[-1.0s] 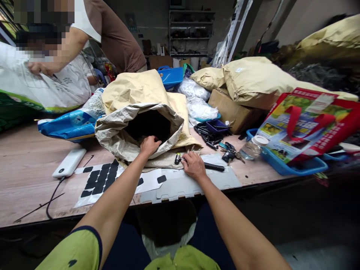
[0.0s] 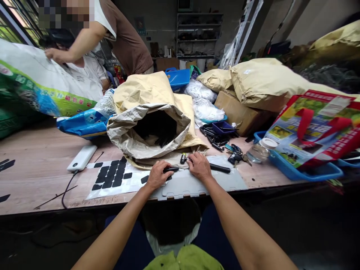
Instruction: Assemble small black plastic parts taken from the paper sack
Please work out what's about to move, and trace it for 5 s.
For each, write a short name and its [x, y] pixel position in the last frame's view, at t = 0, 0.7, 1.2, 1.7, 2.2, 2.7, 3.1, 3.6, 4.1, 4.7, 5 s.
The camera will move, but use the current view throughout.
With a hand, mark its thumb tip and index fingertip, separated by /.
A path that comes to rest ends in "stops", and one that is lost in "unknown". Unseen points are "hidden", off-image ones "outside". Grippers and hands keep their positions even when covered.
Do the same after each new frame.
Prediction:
small hammer with black handle: [207, 165] [207, 165] [207, 165] [197, 175] [201, 179] [209, 165] stops
black plastic part: [170, 170] [170, 169] [170, 169] [170, 168] [169, 169] [171, 169] [170, 169] [186, 221] hidden hidden hidden
left hand: [173, 171]/[172, 169] [172, 171]/[172, 168] [173, 170]/[172, 168] [173, 170]/[172, 169] [172, 171]/[173, 167] [172, 170]/[173, 167] [173, 170]/[172, 168] [185, 222]/[187, 216] [176, 223]/[178, 213] [158, 141]/[159, 139] [158, 140]/[157, 137]
right hand: [189, 161]/[189, 159] [188, 161]/[189, 159] [190, 160]/[188, 158] [178, 167]/[174, 164] [183, 167]/[180, 165] [191, 160]/[190, 159] stops

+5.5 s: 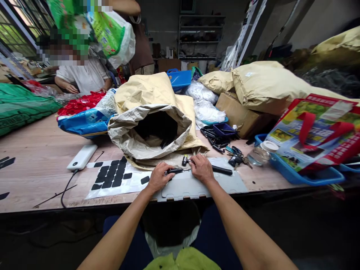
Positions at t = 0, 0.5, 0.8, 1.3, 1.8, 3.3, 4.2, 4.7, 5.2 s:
small hammer with black handle: [209, 167] [210, 167] [201, 175] [201, 178] [209, 171] stops
black plastic part: [174, 171] [174, 171] [173, 171] [172, 170] [173, 171] [182, 227] hidden hidden hidden
left hand: [174, 173]/[175, 169] [174, 172]/[174, 170] [174, 172]/[173, 170] [174, 172]/[174, 170] [173, 173]/[173, 170] [184, 233]/[183, 226] [183, 181]/[186, 181] [166, 142]/[164, 141] [171, 156]/[171, 153]
right hand: [191, 163]/[191, 161] [192, 161]/[190, 160] [184, 164]/[180, 162] [181, 168]/[177, 164] [189, 160]/[186, 157] [191, 163]/[191, 161] stops

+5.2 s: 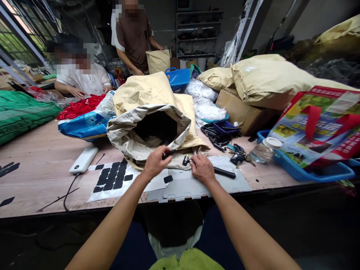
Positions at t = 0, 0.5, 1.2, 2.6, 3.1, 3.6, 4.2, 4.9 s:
small hammer with black handle: [210, 168] [211, 168] [198, 181] [208, 170] stops
black plastic part: [168, 154] [171, 173] [171, 172] [172, 172] [188, 235] hidden hidden hidden
left hand: [170, 156]/[171, 153] [174, 174]/[173, 171] [173, 173]/[173, 171] [173, 173]/[174, 170] [190, 238]/[190, 232] [185, 246]/[190, 233] [166, 143]/[163, 142] [174, 175]/[172, 172]
right hand: [192, 163]/[192, 160] [192, 162]/[191, 160] [180, 169]/[177, 164] [189, 163]/[188, 161] stops

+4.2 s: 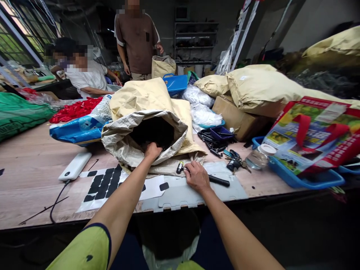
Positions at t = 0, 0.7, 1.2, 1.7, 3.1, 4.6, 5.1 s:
small hammer with black handle: [205, 176] [205, 177] [195, 188] [201, 194] [206, 175] stops
black plastic part: hidden [168, 180] [168, 179] [167, 179] [174, 238] hidden hidden
left hand: [162, 148]/[160, 147] [170, 182]/[168, 178] [170, 181]/[170, 177] [170, 182]/[170, 177] [174, 240]/[175, 234] [167, 175]/[168, 173] [169, 180]/[168, 176]
right hand: [186, 171]/[186, 168] [186, 169]/[185, 168] [176, 176]/[172, 172] [180, 178]/[177, 176] [187, 170]/[187, 168] stops

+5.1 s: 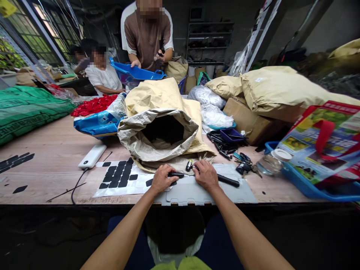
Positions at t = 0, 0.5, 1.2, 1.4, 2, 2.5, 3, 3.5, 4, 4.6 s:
small hammer with black handle: [214, 175] [206, 185] [206, 192] [212, 180] [213, 169] [213, 169] [213, 168] [213, 169] [214, 169] [207, 185]
left hand: [177, 177]/[176, 173] [177, 177]/[176, 174] [176, 177]/[176, 174] [176, 177]/[175, 174] [178, 179]/[179, 178] [178, 229]/[177, 233] [176, 162]/[178, 165] [176, 140]/[173, 140] [174, 179]/[174, 176] [175, 180]/[174, 176]
right hand: [195, 168]/[195, 166] [188, 170]/[185, 169] [186, 173]/[183, 171] [192, 164]/[190, 162] [195, 165]/[194, 163] [195, 165]/[195, 163] [195, 165]/[195, 163] [195, 166]/[195, 163] [195, 165]/[194, 163] [188, 171]/[186, 171]

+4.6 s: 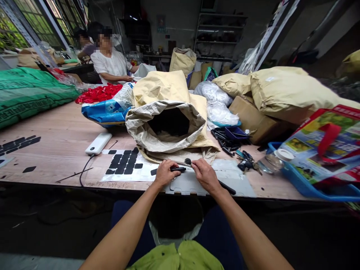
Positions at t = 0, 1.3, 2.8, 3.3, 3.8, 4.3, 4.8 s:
small hammer with black handle: [211, 178] [213, 166] stops
white woven sack: [176, 222] [176, 222] [176, 222] [174, 223] [178, 219] [181, 217] [181, 215]
left hand: [179, 172]/[178, 168] [180, 170]/[179, 168] [170, 219]/[169, 229] [169, 253]/[172, 253] [176, 236]/[178, 232] [190, 239]/[191, 234] [163, 123]/[158, 124]
right hand: [193, 163]/[191, 163] [195, 159]/[195, 157] stops

